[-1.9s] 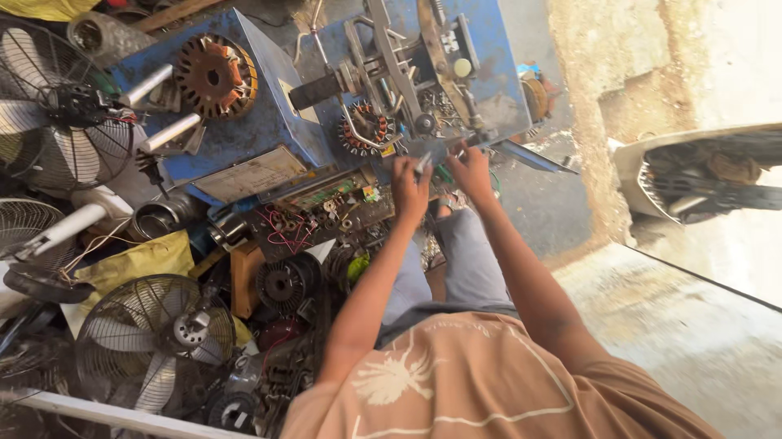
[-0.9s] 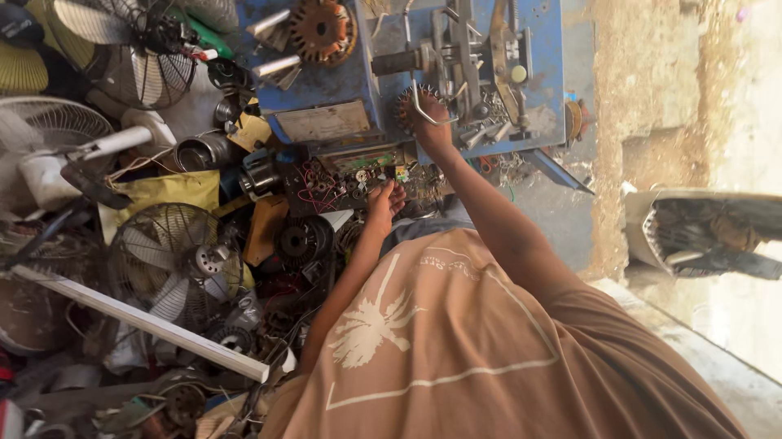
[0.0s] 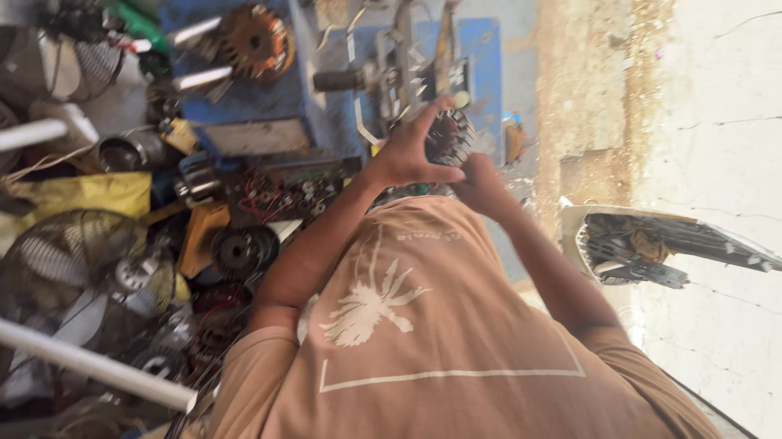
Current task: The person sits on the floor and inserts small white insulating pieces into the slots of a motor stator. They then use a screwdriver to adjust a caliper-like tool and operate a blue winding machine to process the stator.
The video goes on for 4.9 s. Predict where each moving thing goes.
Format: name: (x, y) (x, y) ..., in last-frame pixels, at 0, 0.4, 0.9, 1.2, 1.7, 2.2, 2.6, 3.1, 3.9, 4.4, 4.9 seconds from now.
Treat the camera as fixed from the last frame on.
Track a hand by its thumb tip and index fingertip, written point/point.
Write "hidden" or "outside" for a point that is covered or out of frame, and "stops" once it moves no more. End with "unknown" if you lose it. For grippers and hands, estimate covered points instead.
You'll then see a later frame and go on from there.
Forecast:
stator with copper coils and white insulation: (448, 137) (485, 62) (472, 36) (477, 14) outside (470, 6) (500, 29) stops
small blue-handled screwdriver: (418, 111) (418, 111) (418, 111) (418, 111) (418, 111) (418, 111) (418, 111) (418, 111) (418, 111) (408, 122) (398, 133)
left hand: (458, 176)/(450, 97) (475, 56)/(455, 7) (458, 48)/(452, 2) (442, 49)/outside (439, 54)/(447, 3) (426, 57)/(432, 16) (375, 141)/(375, 138) (416, 122)/(417, 99) (432, 108)/(429, 93) (406, 120)/(400, 111) (415, 134)/(404, 121)
right hand: (444, 174)/(443, 158) (467, 95)/(460, 86) (452, 73)/(448, 62) (456, 60)/(452, 52) (455, 46)/(456, 48) (454, 57)/(450, 56) (468, 75)/(478, 80) (456, 151)/(458, 153) (451, 156)/(458, 150) (480, 148)/(481, 147) (447, 145)/(443, 144)

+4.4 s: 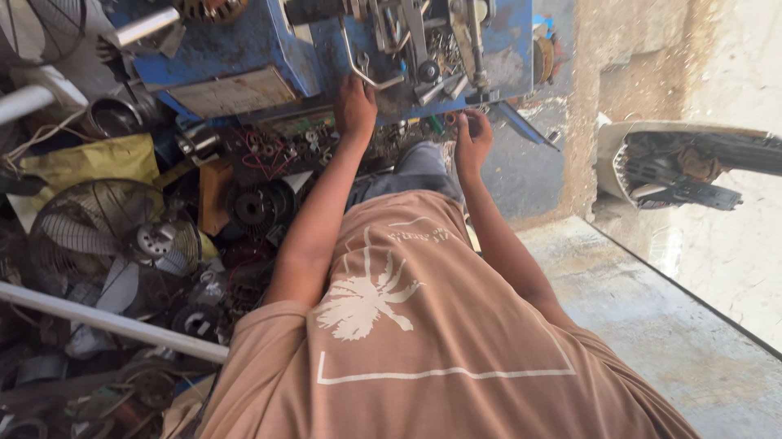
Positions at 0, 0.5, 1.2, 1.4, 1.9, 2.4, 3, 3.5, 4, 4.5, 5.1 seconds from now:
small blue-handled screwdriver: (385, 76) (367, 98) hidden hidden hidden hidden (374, 74) (378, 46) hidden hidden (375, 53)
bent metal winding arm: (364, 77) (364, 77) (364, 98) (361, 98) (353, 50) (376, 65) (399, 61) (403, 43) (392, 44) (394, 51) (382, 40)
left hand: (372, 86)/(362, 75) (382, 105)/(365, 90) (391, 90)/(383, 54) (386, 90)/(379, 53) (385, 86)/(375, 47) (379, 77)/(382, 55) (374, 72)/(366, 70) (380, 44)/(368, 36) (380, 49)/(376, 24) (386, 60)/(378, 33) (369, 42)/(380, 38)
right hand: (463, 114)/(464, 112) (419, 118)/(415, 117) (384, 63)/(371, 63) (381, 54)/(369, 61) (377, 56)/(370, 61) (393, 69)/(390, 79) (388, 57)/(389, 57) (389, 60)/(382, 68) (386, 46)/(369, 44) (385, 38)/(367, 34) (388, 54)/(387, 57)

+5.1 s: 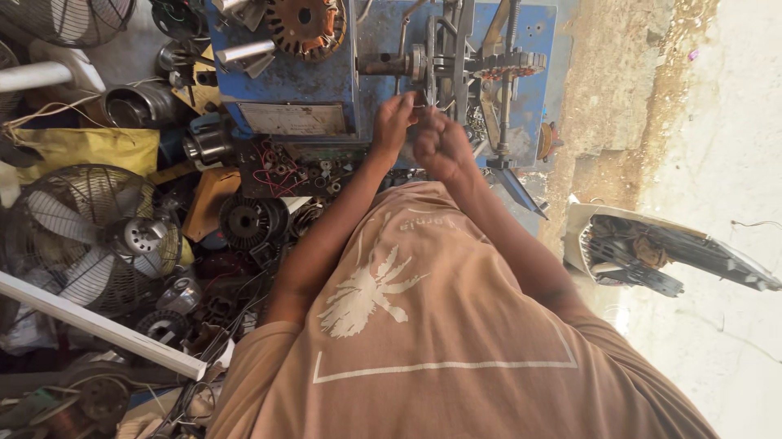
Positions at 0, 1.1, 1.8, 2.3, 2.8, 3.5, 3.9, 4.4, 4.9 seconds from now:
small metal wire guide: hidden hidden hidden hidden hidden hidden hidden (419, 28) outside
steel wrench: hidden hidden hidden (586, 56) (544, 150) (534, 139) stops
small blue-handled screwdriver: (415, 107) (400, 75) (399, 39) (415, 43) (430, 46) hidden hidden hidden hidden
bent metal winding arm: (431, 98) (403, 20) (375, 27) (357, 32) (370, 39) (367, 30) (365, 37) hidden hidden
left hand: (413, 98)/(421, 96) (407, 86)/(394, 77) (401, 38)/(398, 22) (399, 55)/(397, 31) (435, 49)/(433, 34) (404, 60)/(407, 29) (414, 33)/(414, 32) (432, 24)/(429, 24) outside
right hand: (429, 110)/(430, 112) (412, 44)/(418, 47) outside (604, 44)/(596, 44) (521, 159)/(524, 156) (528, 165)/(529, 160) (531, 172)/(532, 167) (529, 173)/(529, 169) (546, 175)/(548, 171)

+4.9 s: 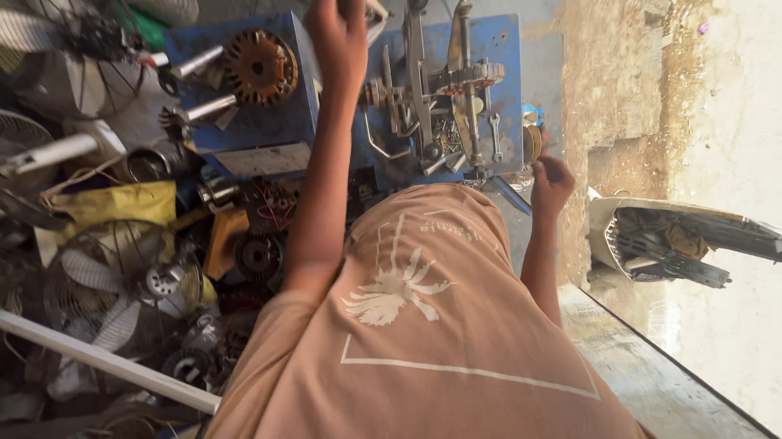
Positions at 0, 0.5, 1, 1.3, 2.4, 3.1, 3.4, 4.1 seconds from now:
small metal wire guide: (376, 18) (357, 180) (367, 183) (393, 239) hidden hidden hidden hidden
blue metal cabinet door: (512, 195) (512, 195) (512, 195) (512, 195) (518, 187) (498, 198) (495, 197) hidden
left hand: (363, 1)/outside (355, 178)/(353, 179) (373, 205)/(365, 198) (400, 242)/(394, 227) (473, 118)/(482, 99) (477, 120)/(479, 106) (502, 119)/(503, 105) (393, 257)/(392, 250)
right hand: (538, 163)/(539, 158) (403, 147)/(407, 145) (399, 213)/(392, 205) (403, 244)/(401, 238) (520, 187)/(525, 191) (500, 195)/(508, 190) (493, 195)/(506, 192) (476, 173)/(483, 165)

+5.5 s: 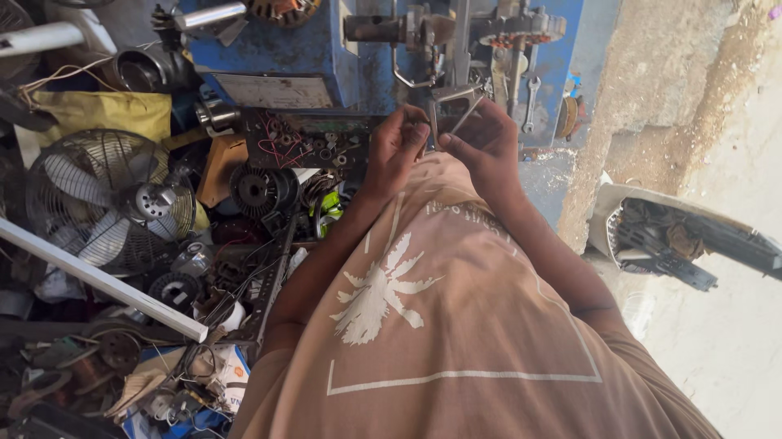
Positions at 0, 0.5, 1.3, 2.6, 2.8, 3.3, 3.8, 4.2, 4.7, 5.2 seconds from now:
triangular metal wire guide: (455, 110) (427, 119) (444, 107) (452, 87) (450, 90) (450, 89) (451, 75) (449, 73) stops
left hand: (425, 125)/(427, 123) (410, 119)/(410, 129) (439, 111)/(436, 104) (439, 92)/(433, 70) (430, 95)/(429, 86) (430, 74)/(435, 74) (430, 73)/(434, 72) (430, 71)/(434, 70) (426, 76)/(428, 68) (423, 76)/(425, 73)
right hand: (441, 138)/(450, 101) (487, 106)/(488, 82) (473, 101)/(469, 85) (475, 84)/(473, 75) (476, 79)/(473, 70) (479, 70)/(479, 65) (478, 61)/(477, 61) (475, 59)/(473, 63) stops

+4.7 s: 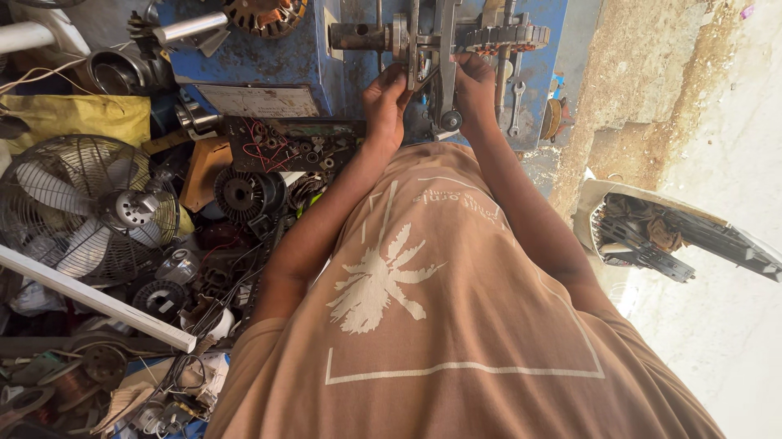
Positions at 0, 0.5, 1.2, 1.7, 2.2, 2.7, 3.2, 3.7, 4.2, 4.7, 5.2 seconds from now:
triangular metal wire guide: (423, 73) (421, 75) (443, 76) stops
triangular metal wire guide: hidden hidden hidden (447, 143) (484, 82) (487, 25) (505, 17) (488, 42) (480, 55) (468, 34) outside
left hand: (402, 76)/(404, 68) (399, 76)/(401, 73) (398, 91)/(400, 83) (424, 150)/(420, 134) (463, 92)/(458, 77) (456, 30)/(461, 41) (458, 23)/(463, 20) (457, 42)/(471, 54) (448, 40)/(464, 67) (444, 28)/(453, 43) outside
right hand: (451, 57)/(449, 64) (448, 61)/(447, 66) (515, 143)/(505, 124) (451, 155)/(453, 149) (504, 72)/(477, 81) (500, 21)/outside (522, 12)/outside (510, 35)/(500, 14) (491, 59)/(487, 38) (497, 32)/(497, 8) outside

